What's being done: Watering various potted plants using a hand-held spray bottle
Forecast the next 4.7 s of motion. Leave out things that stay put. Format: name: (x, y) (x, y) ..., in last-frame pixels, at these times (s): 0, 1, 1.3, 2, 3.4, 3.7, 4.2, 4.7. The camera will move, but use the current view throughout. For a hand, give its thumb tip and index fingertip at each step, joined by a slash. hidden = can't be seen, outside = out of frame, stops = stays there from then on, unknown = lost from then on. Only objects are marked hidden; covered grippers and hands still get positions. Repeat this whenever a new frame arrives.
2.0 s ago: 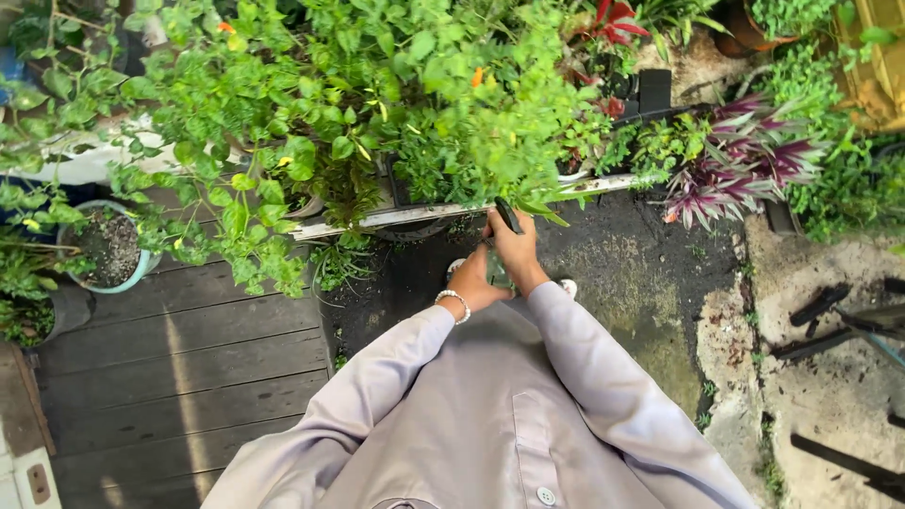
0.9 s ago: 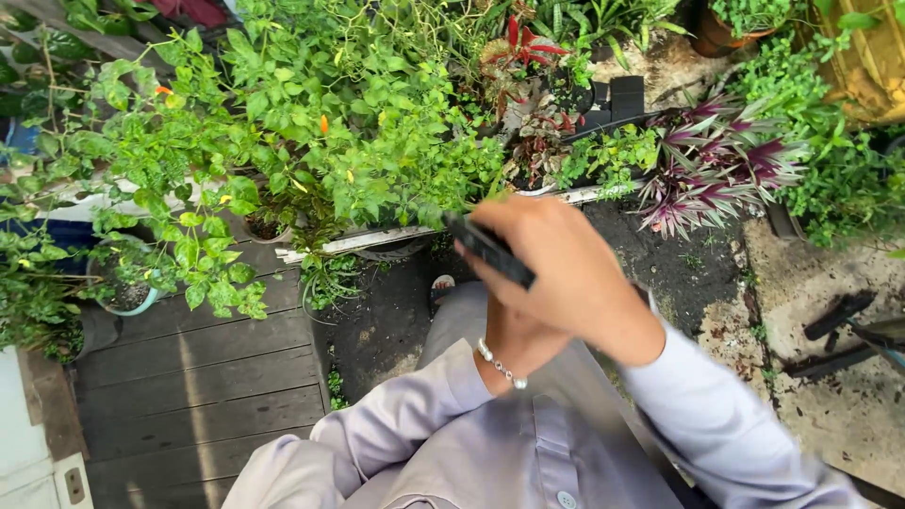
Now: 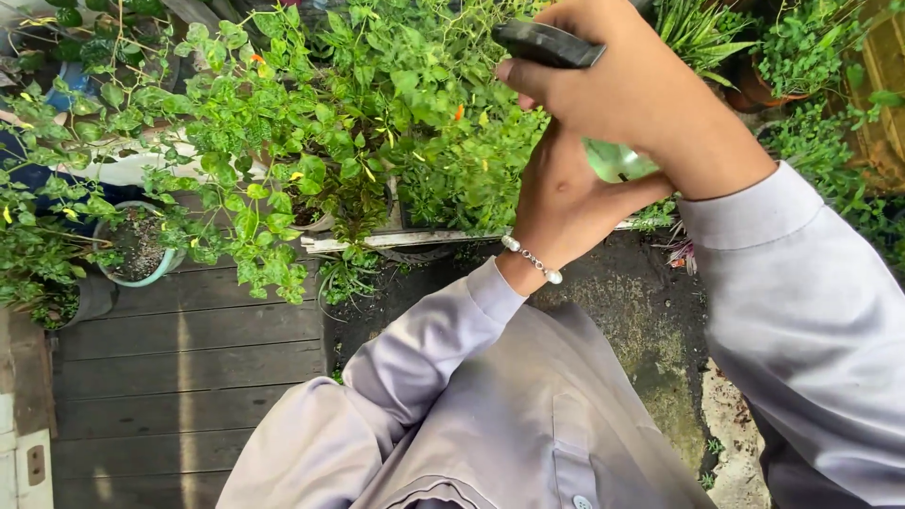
green spray bottle with black trigger: (601, 127) (684, 245) (691, 213) (678, 155) (688, 144) (694, 119) (677, 47) (698, 50)
left hand: (674, 179)/(626, 128) (765, 285)/(732, 218) (753, 270)/(723, 213) (731, 204)/(696, 182) (716, 177)/(682, 142) (726, 154)/(696, 116) (714, 72)/(667, 48) (743, 67)/(695, 56)
right hand: (501, 74)/(523, 80) (596, 198)/(651, 214) (610, 160)/(657, 181) (610, 107)/(626, 130) (650, 101)/(655, 109) (650, 82)/(656, 92) (639, 8)/(644, 21) (652, 25)/(654, 38)

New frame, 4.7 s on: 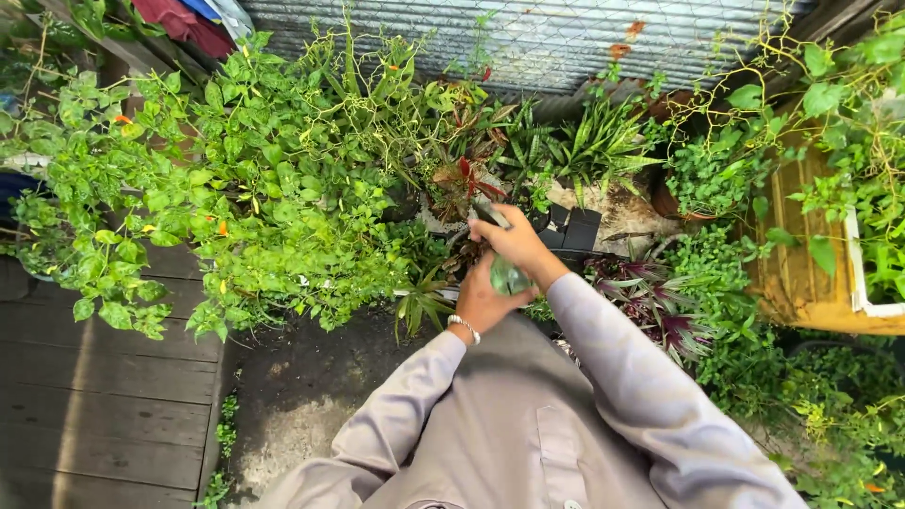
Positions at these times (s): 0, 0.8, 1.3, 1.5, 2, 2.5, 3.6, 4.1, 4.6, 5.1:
green spray bottle with black trigger: (505, 260) (449, 124) (450, 98) (452, 97) (476, 149) (497, 262) outside outside outside (775, 460)
left hand: (533, 295)/(505, 263) (485, 155)/(447, 119) (470, 130)/(439, 99) (468, 131)/(440, 96) (489, 178)/(472, 156) (500, 294)/(486, 264) outside outside outside (789, 504)/(758, 464)
right hand: (467, 224)/(470, 235) (409, 63)/(419, 89) (429, 35)/(434, 58) (435, 36)/(440, 58) (457, 110)/(466, 127) (508, 221)/(501, 236) outside outside outside (788, 421)/(775, 427)

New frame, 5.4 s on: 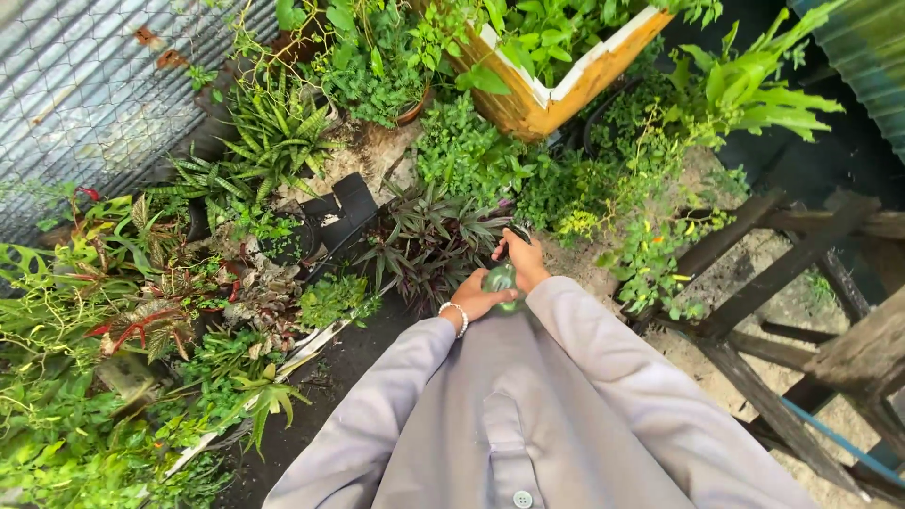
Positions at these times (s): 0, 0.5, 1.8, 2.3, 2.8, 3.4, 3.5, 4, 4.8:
green spray bottle with black trigger: (503, 274) (550, 206) (583, 126) (539, 178) (526, 172) (516, 95) (511, 87) outside (469, 270)
left hand: (519, 297)/(498, 281) (567, 235)/(545, 210) (617, 152)/(575, 133) (566, 201)/(532, 188) (557, 190)/(516, 174) (544, 122)/(501, 99) (540, 113)/(497, 90) (492, 34)/(456, 8) (491, 294)/(469, 283)
right hand: (503, 230)/(498, 245) (559, 160)/(551, 174) (583, 69)/(573, 91) (537, 123)/(529, 143) (523, 107)/(516, 134) (524, 26)/(512, 52) (519, 18)/(508, 45) outside (454, 229)/(454, 244)

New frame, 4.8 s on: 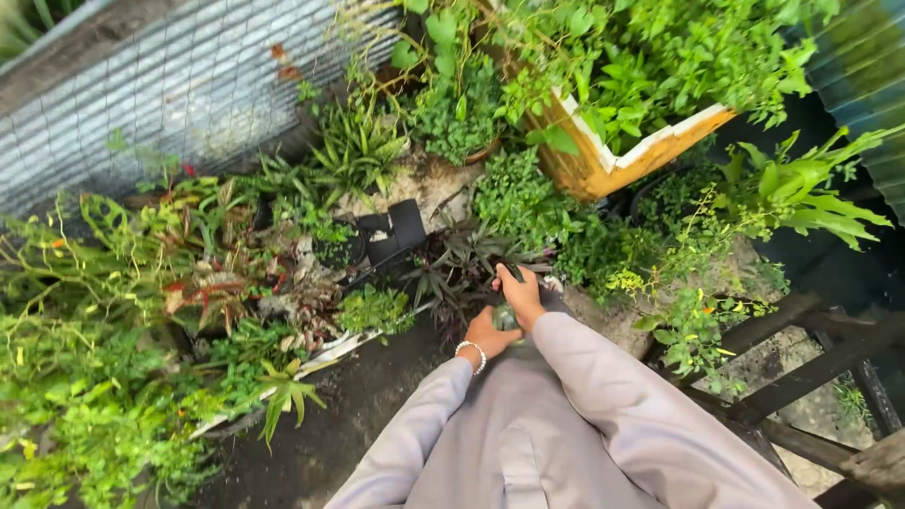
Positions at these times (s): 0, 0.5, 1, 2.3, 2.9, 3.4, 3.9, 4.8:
green spray bottle with black trigger: (506, 307) (507, 359) (507, 403) (455, 448) (410, 456) (392, 463) (367, 479) outside
left hand: (525, 334)/(504, 319) (520, 388)/(503, 371) (524, 436)/(504, 412) (467, 485)/(449, 448) (423, 494)/(411, 462) (414, 496)/(400, 460) (395, 503)/(381, 466) outside/(339, 505)
right hand: (499, 266)/(496, 279) (498, 316)/(497, 328) (497, 356)/(495, 370) (454, 396)/(450, 411) (403, 403)/(403, 417) (365, 428)/(373, 439) (328, 466)/(342, 470) outside

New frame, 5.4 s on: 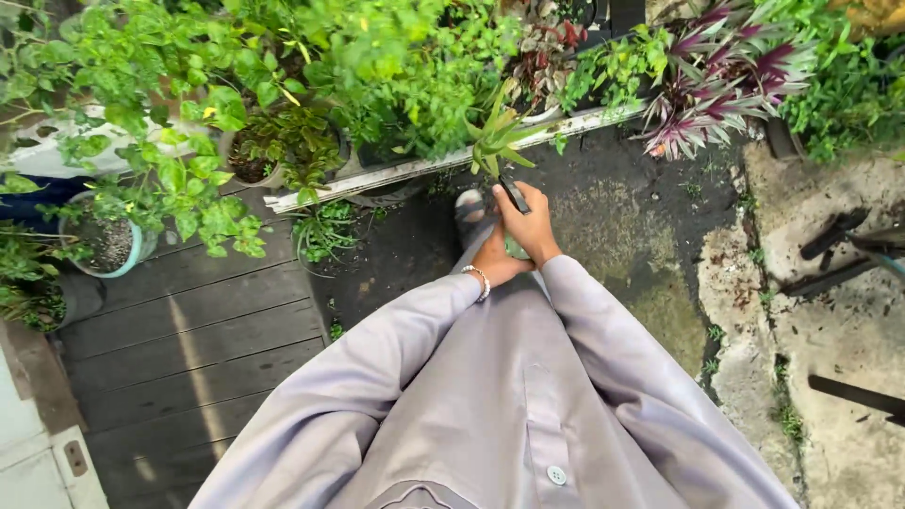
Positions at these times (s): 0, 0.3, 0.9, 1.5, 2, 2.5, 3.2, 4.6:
green spray bottle with black trigger: (515, 229) (454, 244) (299, 288) (259, 305) (194, 321) (235, 330) (134, 335) (114, 245)
left hand: (542, 265)/(515, 220) (471, 277)/(460, 235) (313, 325)/(315, 278) (288, 339)/(287, 300) (246, 336)/(246, 307) (261, 329)/(266, 311) (219, 350)/(218, 324) (162, 284)/(152, 233)
right hand: (494, 188)/(495, 205) (435, 203)/(438, 220) (278, 248)/(279, 263) (223, 275)/(231, 291) (122, 311)/(150, 311) (176, 322)/(202, 319) (46, 339)/(76, 334) (64, 189)/(74, 205)

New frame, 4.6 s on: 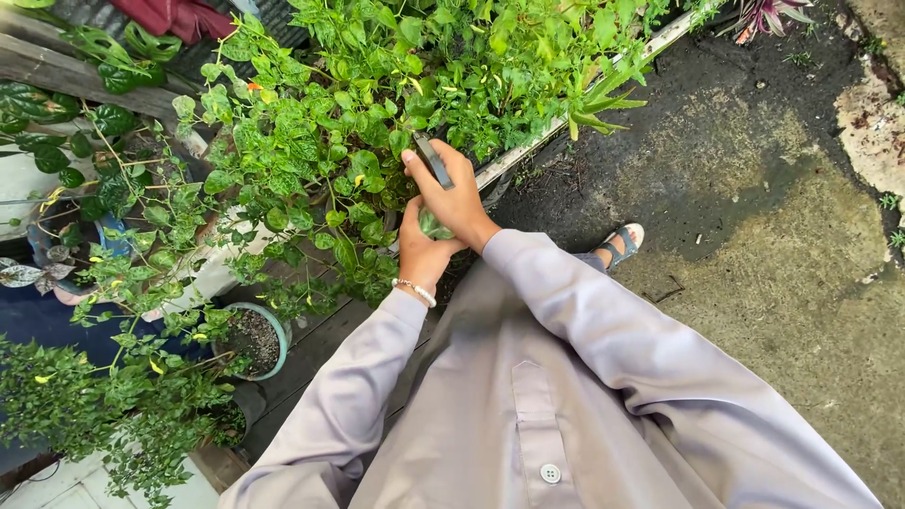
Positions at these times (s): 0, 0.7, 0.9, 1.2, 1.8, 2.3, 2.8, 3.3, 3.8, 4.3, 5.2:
green spray bottle with black trigger: (436, 206) (521, 126) (557, 115) (609, 122) (751, 151) (802, 116) (888, 53) outside outside outside outside
left hand: (474, 237)/(444, 196) (539, 163)/(527, 114) (576, 150)/(561, 104) (639, 156)/(620, 106) (778, 204)/(763, 119) (827, 159)/(786, 111) (904, 100)/(867, 47) outside outside outside outside
right hand: (406, 153)/(409, 172) (516, 56)/(507, 78) (559, 46)/(546, 71) (616, 41)/(597, 77) (714, 63)/(710, 90) (769, 41)/(761, 67) outside outside outside outside outside

